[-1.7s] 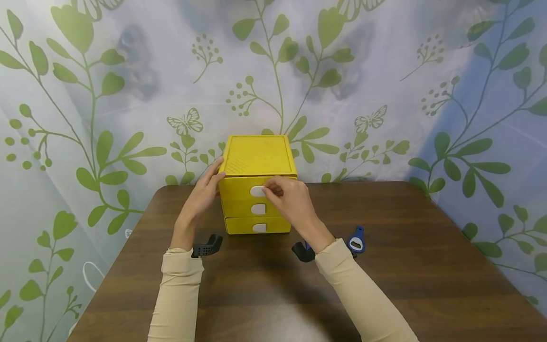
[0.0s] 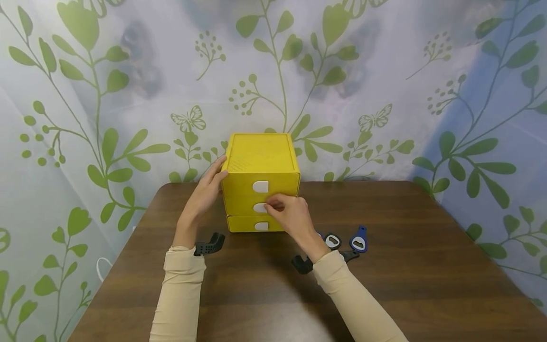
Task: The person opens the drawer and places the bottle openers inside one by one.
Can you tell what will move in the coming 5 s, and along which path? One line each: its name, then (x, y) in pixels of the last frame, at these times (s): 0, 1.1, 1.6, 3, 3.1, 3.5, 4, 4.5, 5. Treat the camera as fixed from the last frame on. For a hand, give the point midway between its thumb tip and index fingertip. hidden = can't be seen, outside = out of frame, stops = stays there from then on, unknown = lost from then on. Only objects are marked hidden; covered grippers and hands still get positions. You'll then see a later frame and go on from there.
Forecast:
yellow middle drawer: (261, 207) (260, 211) (261, 218) (260, 228) (260, 228) (260, 237) (263, 237) (266, 246) (266, 255)
right hand: (269, 205) (268, 212) (269, 219) (269, 234) (269, 233) (269, 241) (272, 241) (277, 249) (278, 261)

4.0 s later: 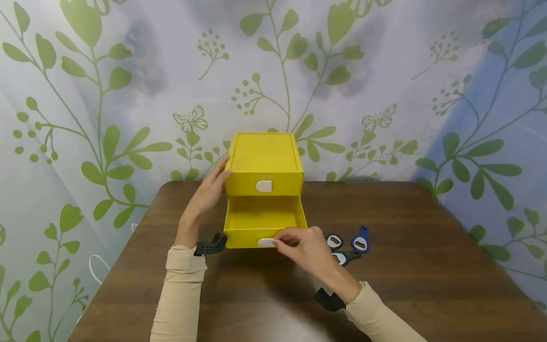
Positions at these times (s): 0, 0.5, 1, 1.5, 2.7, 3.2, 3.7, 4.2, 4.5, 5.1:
yellow middle drawer: (266, 238) (269, 247) (269, 257) stops
black bottle opener: (333, 242) (333, 242) (333, 242) (333, 242) (333, 242) (333, 242) (330, 242) (330, 243) (329, 243) (310, 274)
right hand: (276, 243) (281, 251) (282, 263) (296, 249) (330, 216) (332, 231) (328, 243) (326, 244) (326, 240) (324, 241)

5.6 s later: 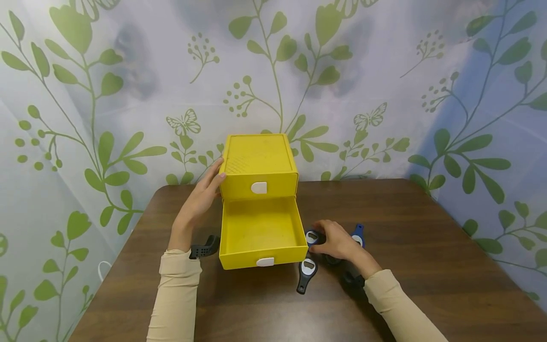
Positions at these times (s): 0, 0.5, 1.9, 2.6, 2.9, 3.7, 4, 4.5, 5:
black bottle opener: (306, 273) (306, 273) (308, 274) (308, 275) (308, 275) (311, 267) (317, 254) (326, 232) (320, 211)
right hand: (316, 238) (306, 253) (315, 266) (316, 265) (317, 265) (321, 258) (327, 250) (338, 231) (334, 211)

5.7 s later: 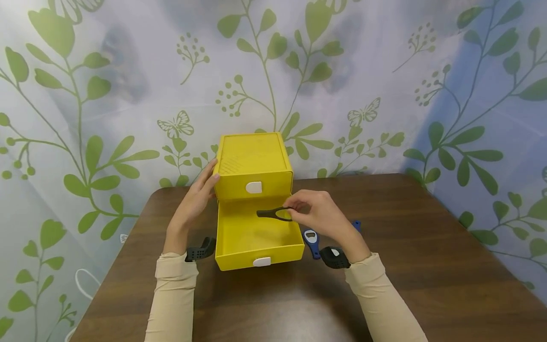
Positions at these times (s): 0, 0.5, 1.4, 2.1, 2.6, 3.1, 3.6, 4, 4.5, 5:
black bottle opener: (278, 214) (267, 220) (272, 231) stops
right hand: (291, 211) (278, 218) (278, 219) (290, 213) (302, 215) (312, 226) (321, 235) (326, 241) (328, 250) (329, 252)

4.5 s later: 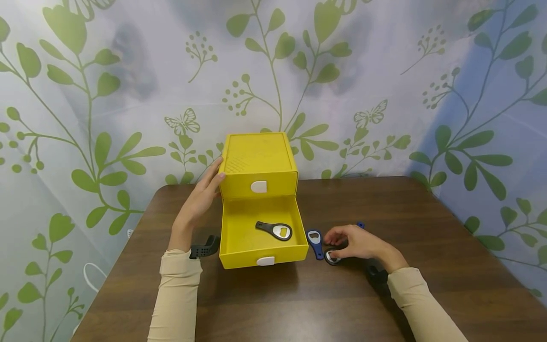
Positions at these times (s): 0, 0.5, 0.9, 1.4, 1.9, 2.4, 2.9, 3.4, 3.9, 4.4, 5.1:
black bottle opener: (335, 256) (335, 257) (335, 256) (334, 252) (331, 238) (324, 228) (308, 222) (284, 218) (273, 217) (272, 220) (275, 229)
right hand: (332, 251) (332, 253) (333, 252) (333, 247) (331, 233) (323, 222) (309, 214) (286, 212) (274, 211) stops

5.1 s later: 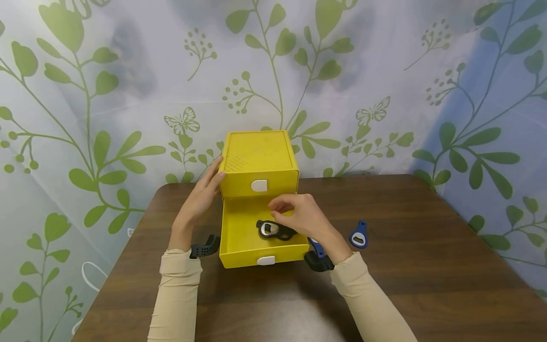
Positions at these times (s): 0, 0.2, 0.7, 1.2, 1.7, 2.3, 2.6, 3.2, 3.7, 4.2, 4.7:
yellow middle drawer: (265, 256) (265, 256) (265, 256) (265, 256) (265, 256) (265, 257) (265, 254) (265, 246) (262, 232) (261, 220) (260, 211)
right hand: (275, 213) (276, 215) (274, 234) (277, 257) (277, 262) (276, 264) (275, 261) (276, 251) (271, 235) (269, 221) (269, 211)

